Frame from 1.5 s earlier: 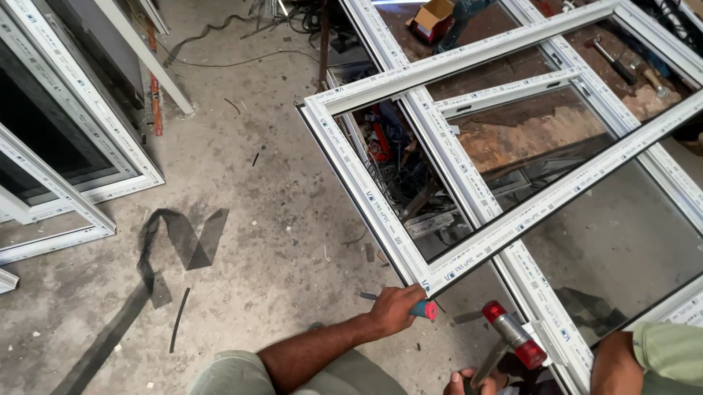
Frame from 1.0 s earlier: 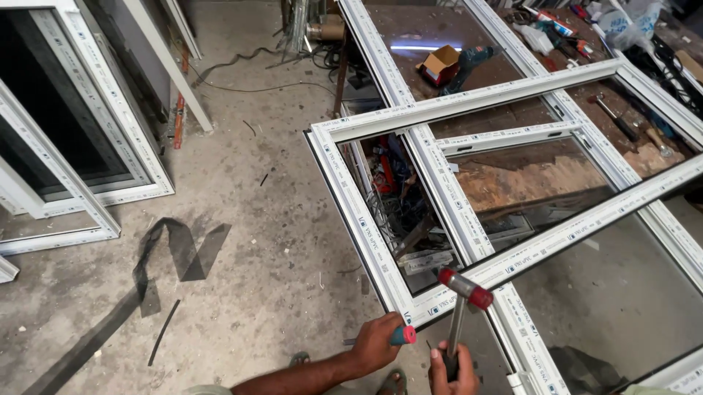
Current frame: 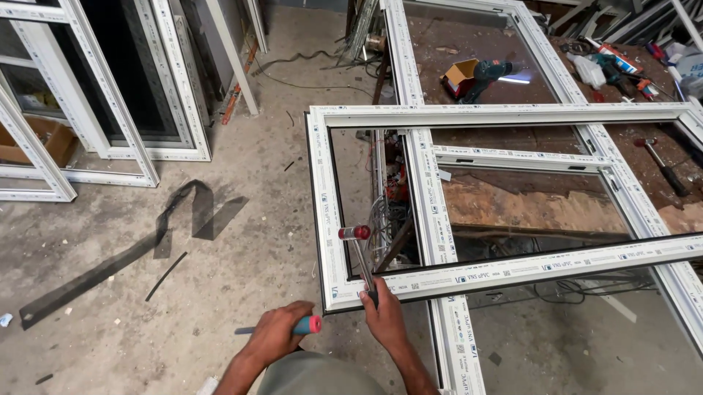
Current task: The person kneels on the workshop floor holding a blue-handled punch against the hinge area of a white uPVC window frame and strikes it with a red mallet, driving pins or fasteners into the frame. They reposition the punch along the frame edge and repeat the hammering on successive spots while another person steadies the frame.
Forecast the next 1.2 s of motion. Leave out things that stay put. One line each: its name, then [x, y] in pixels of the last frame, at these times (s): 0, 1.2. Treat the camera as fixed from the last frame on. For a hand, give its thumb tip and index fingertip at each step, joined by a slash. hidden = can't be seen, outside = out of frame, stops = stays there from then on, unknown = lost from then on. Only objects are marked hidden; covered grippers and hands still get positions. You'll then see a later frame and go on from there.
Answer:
blue-handled chisel with red cap: [286, 327] [305, 321]
left hand: [302, 336]/[310, 322] [314, 326]/[325, 313]

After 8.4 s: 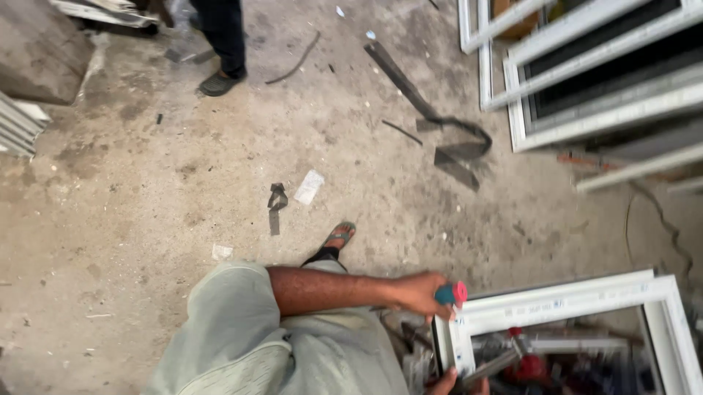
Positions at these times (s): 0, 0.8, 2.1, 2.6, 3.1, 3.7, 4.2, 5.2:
blue-handled chisel with red cap: [442, 295] [469, 238] [455, 317] [431, 342] [430, 340] [425, 339] [433, 341] [439, 333]
red-faced mallet: hidden [484, 316] [477, 318] [465, 340] [409, 380] [387, 388] outside outside
white uPVC window sash with black gasket: [577, 357] outside outside [572, 375] [543, 383] stops
left hand: [452, 315]/[456, 307] [481, 258]/[478, 248] [450, 327]/[478, 335] [422, 356]/[435, 373] [420, 350]/[434, 366] [415, 343]/[429, 367] [429, 349]/[446, 366] [436, 343]/[447, 356]

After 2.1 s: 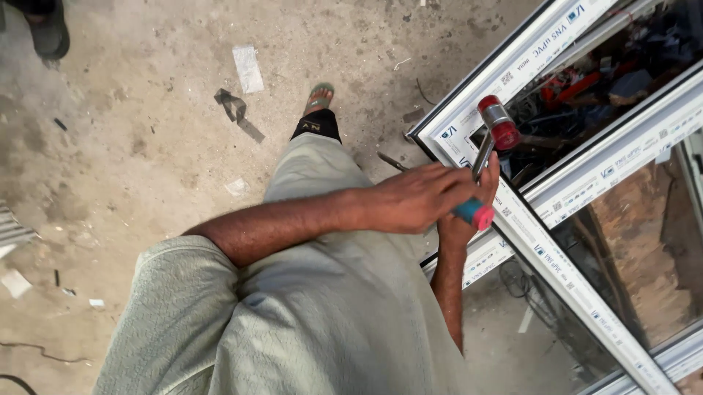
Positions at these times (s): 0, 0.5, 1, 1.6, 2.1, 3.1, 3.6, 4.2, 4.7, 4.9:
blue-handled chisel with red cap: [442, 195] [443, 231] [450, 221] [448, 219] [453, 219] [452, 208] [454, 204] [415, 235] [431, 214] [443, 212]
red-faced mallet: [482, 160] [485, 191] [455, 269] [436, 295] [442, 343] [437, 335] [456, 384] [432, 315] [419, 296] [422, 299]
white uPVC window sash with black gasket: [626, 187] [616, 147] [583, 184] stops
left hand: [445, 208]/[475, 195] [442, 250]/[464, 256] [447, 237]/[468, 241] [442, 230]/[469, 241] [455, 229]/[479, 233] [458, 218]/[474, 224] [450, 211]/[475, 219] [425, 250]/[436, 242] [426, 242]/[430, 228] [433, 235]/[446, 229]
right hand: [458, 182]/[480, 164] [448, 201]/[477, 193] [426, 262]/[449, 261] [406, 290]/[433, 289] [406, 310]/[438, 319] [406, 307]/[407, 310] [435, 340]/[426, 337] [409, 302]/[408, 305] [396, 292]/[391, 290] [400, 299]/[394, 296]

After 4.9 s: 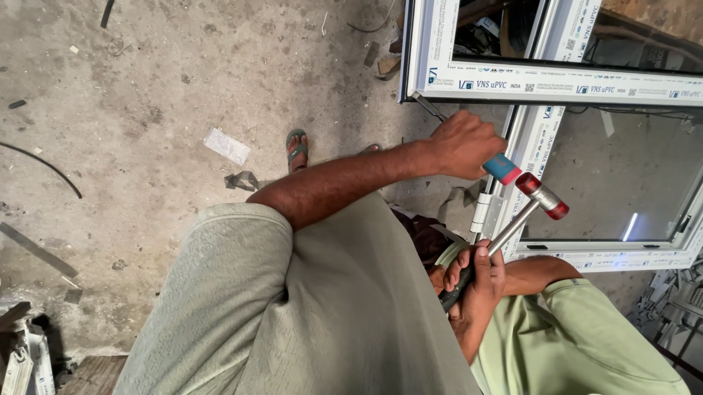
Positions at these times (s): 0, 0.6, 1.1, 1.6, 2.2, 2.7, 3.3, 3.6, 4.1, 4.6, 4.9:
blue-handled chisel with red cap: [472, 143] [470, 140] [467, 139] [463, 136] [463, 132] [450, 137] [426, 120] [399, 87] [380, 66] [431, 165] [445, 152]
red-faced mallet: [505, 235] [504, 238] [520, 256] [498, 238] [484, 233] [494, 237] [473, 242] [470, 236] stops
left hand: [478, 169]/[486, 156] [475, 156]/[481, 150] [473, 156]/[480, 149] [470, 153]/[478, 147] [466, 151]/[474, 145] [451, 161]/[458, 153] [448, 121]/[444, 114] [417, 88]/[428, 66] [419, 68]/[409, 50] [442, 179]/[452, 175] [460, 165]/[467, 168]
right hand: [484, 248]/[477, 248] [496, 257]/[485, 245] [511, 255]/[503, 244] [487, 249]/[480, 246] [485, 241]/[473, 247] [485, 249]/[478, 247] [471, 244]/[463, 243] [468, 240]/[461, 240] [462, 242]/[455, 243] [463, 241]/[455, 239] [465, 242]/[457, 236]

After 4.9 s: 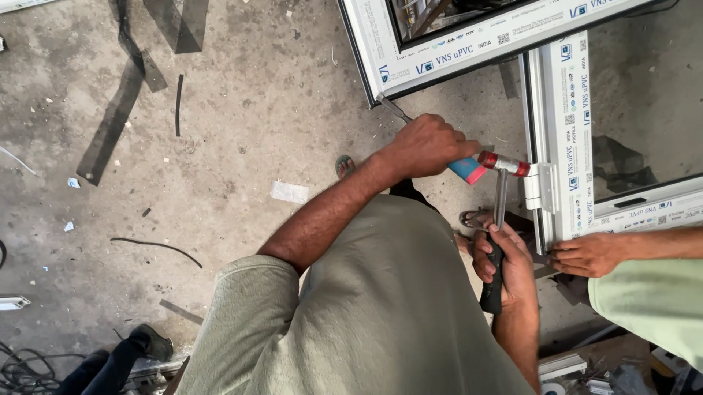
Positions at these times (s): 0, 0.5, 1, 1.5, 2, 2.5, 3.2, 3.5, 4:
blue-handled chisel with red cap: [437, 144] [442, 138] [448, 127] [446, 129] [443, 125] [438, 136] [434, 135] [434, 121] [442, 115]
red-faced mallet: [499, 219] [505, 215] [521, 215] [527, 214] [500, 222] [527, 224] [503, 214] [498, 213] [520, 205]
left hand: [458, 150]/[467, 150] [450, 145]/[459, 138] [462, 129]/[475, 119] [464, 128]/[475, 118] [464, 125]/[470, 116] [452, 138]/[460, 133] [455, 136]/[466, 132] [458, 130]/[469, 116] [464, 117]/[478, 101]
right hand: [496, 226]/[485, 223] [500, 223]/[491, 222] [510, 232]/[500, 231] [501, 230]/[496, 233] [491, 228]/[485, 230] [512, 230]/[502, 230] [498, 223]/[485, 219] [491, 224]/[479, 214] [506, 224]/[497, 228]

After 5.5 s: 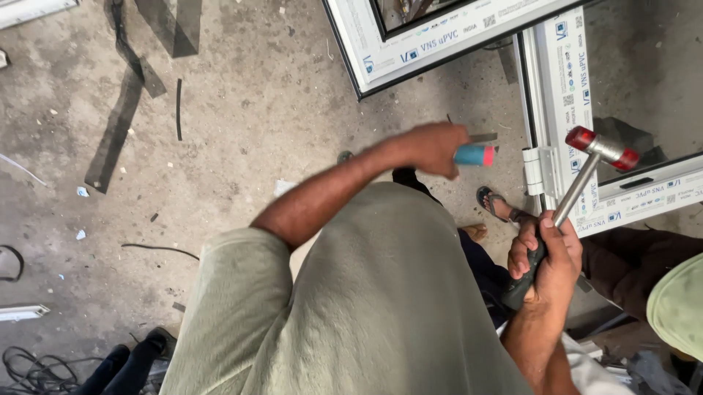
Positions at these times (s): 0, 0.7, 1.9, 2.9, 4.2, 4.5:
blue-handled chisel with red cap: [445, 154] [346, 105] [352, 104] [339, 108] [315, 72] [327, 43]
red-faced mallet: [565, 206] [546, 196] [544, 197] [541, 198] [528, 189] [520, 188]
left hand: [446, 168]/[456, 153] [358, 99]/[371, 89] [366, 100]/[376, 83] [347, 101]/[361, 75] [337, 64]/[314, 35] [334, 32]/[291, 0]
right hand: [549, 215]/[541, 221] [529, 210]/[526, 213] [525, 212]/[524, 213] [522, 209]/[521, 211] [512, 202]/[507, 199] [508, 203]/[498, 198]

